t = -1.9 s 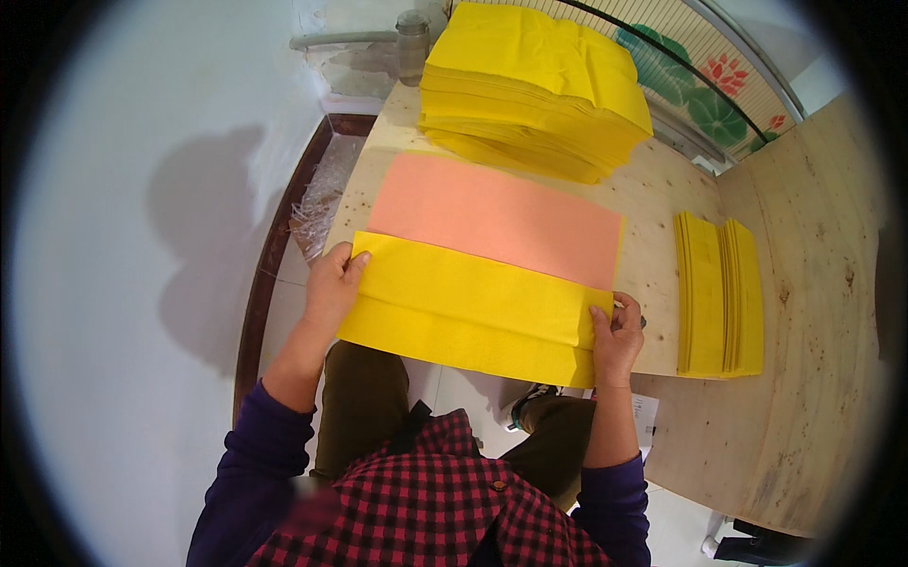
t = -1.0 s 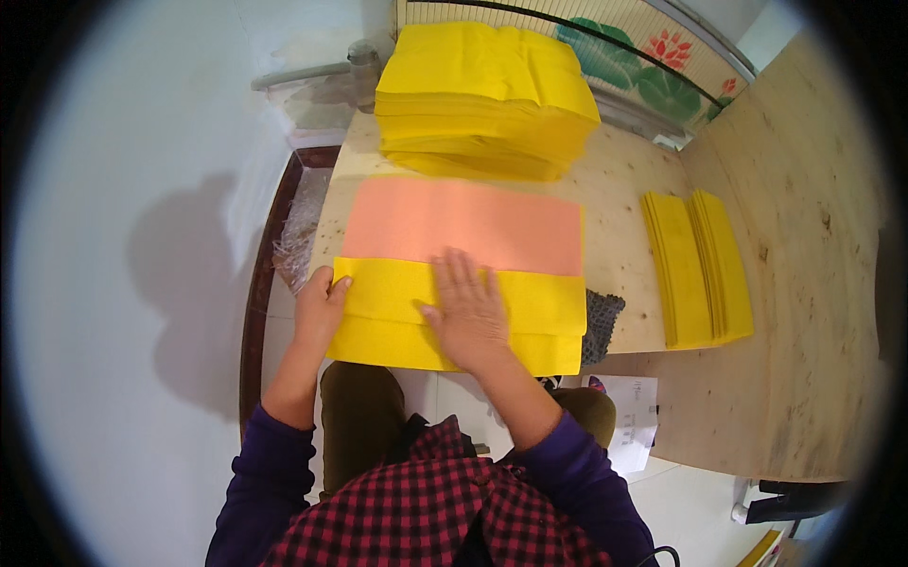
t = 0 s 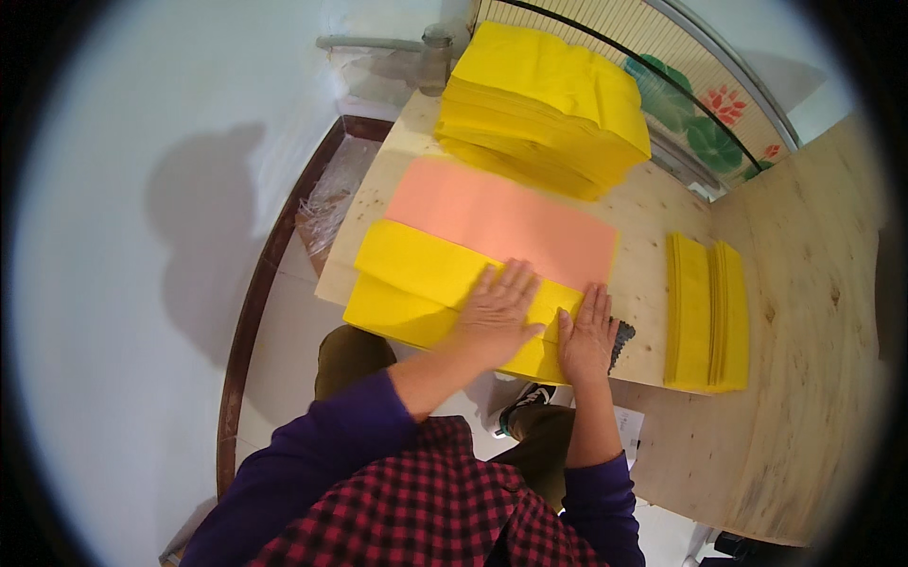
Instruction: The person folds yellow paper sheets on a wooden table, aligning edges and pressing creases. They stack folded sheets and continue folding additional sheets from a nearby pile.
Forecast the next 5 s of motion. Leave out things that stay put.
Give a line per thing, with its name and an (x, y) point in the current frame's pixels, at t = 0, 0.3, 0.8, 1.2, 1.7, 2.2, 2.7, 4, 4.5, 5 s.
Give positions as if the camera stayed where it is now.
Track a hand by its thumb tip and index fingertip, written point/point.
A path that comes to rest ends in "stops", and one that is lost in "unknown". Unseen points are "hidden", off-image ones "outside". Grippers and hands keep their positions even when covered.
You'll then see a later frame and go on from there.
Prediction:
left hand: (538, 326)/(531, 275) (434, 273)/(415, 225) (425, 270)/(408, 222) (422, 269)/(405, 222) (547, 315)/(535, 268) (454, 272)/(439, 225) unknown

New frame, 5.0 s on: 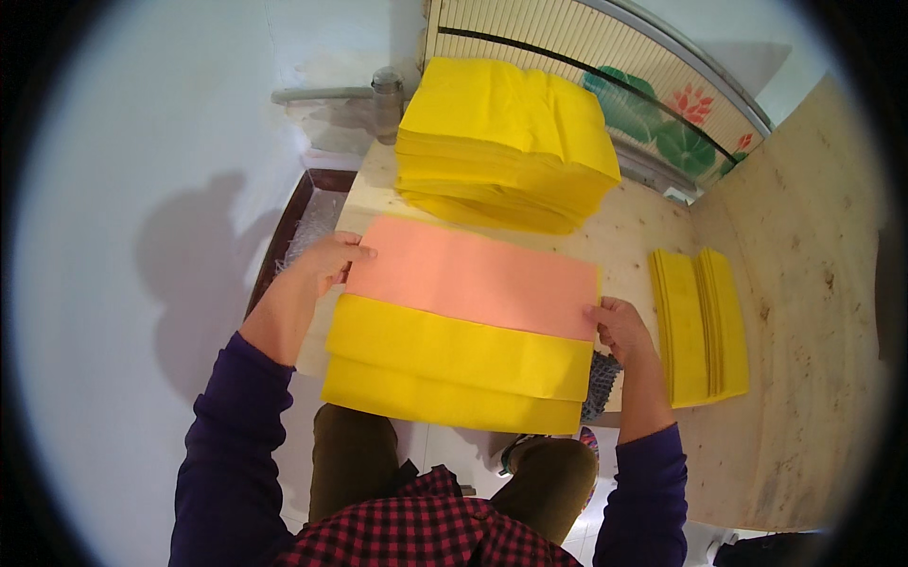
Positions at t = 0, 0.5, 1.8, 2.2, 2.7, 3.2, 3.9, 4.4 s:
left hand: (375, 252)/(376, 250) (365, 263)/(369, 253) (336, 329)/(355, 316) (329, 335)/(351, 321) (321, 327)/(340, 315) (450, 332)/(456, 297) unknown
right hand: (585, 305)/(587, 313) (589, 310)/(591, 303) (586, 342)/(590, 344) (585, 342)/(592, 345) (584, 342)/(589, 346) (584, 342)/(587, 344) (637, 327)/(611, 306) (629, 326)/(608, 307)

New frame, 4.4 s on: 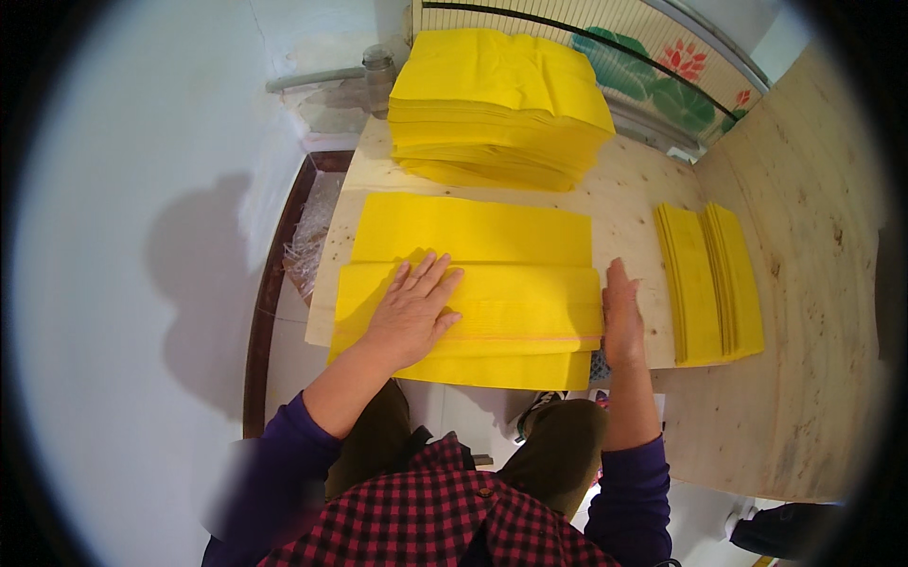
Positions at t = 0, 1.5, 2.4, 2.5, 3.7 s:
left hand: (453, 316)/(455, 272) (509, 315)/(499, 271) (424, 294)/(395, 247) (424, 294)/(395, 247) (495, 273)/(473, 237)
right hand: (635, 277)/(614, 261) (538, 287)/(577, 255) (425, 287)/(458, 243) (425, 287)/(458, 244) (466, 287)/(492, 243)

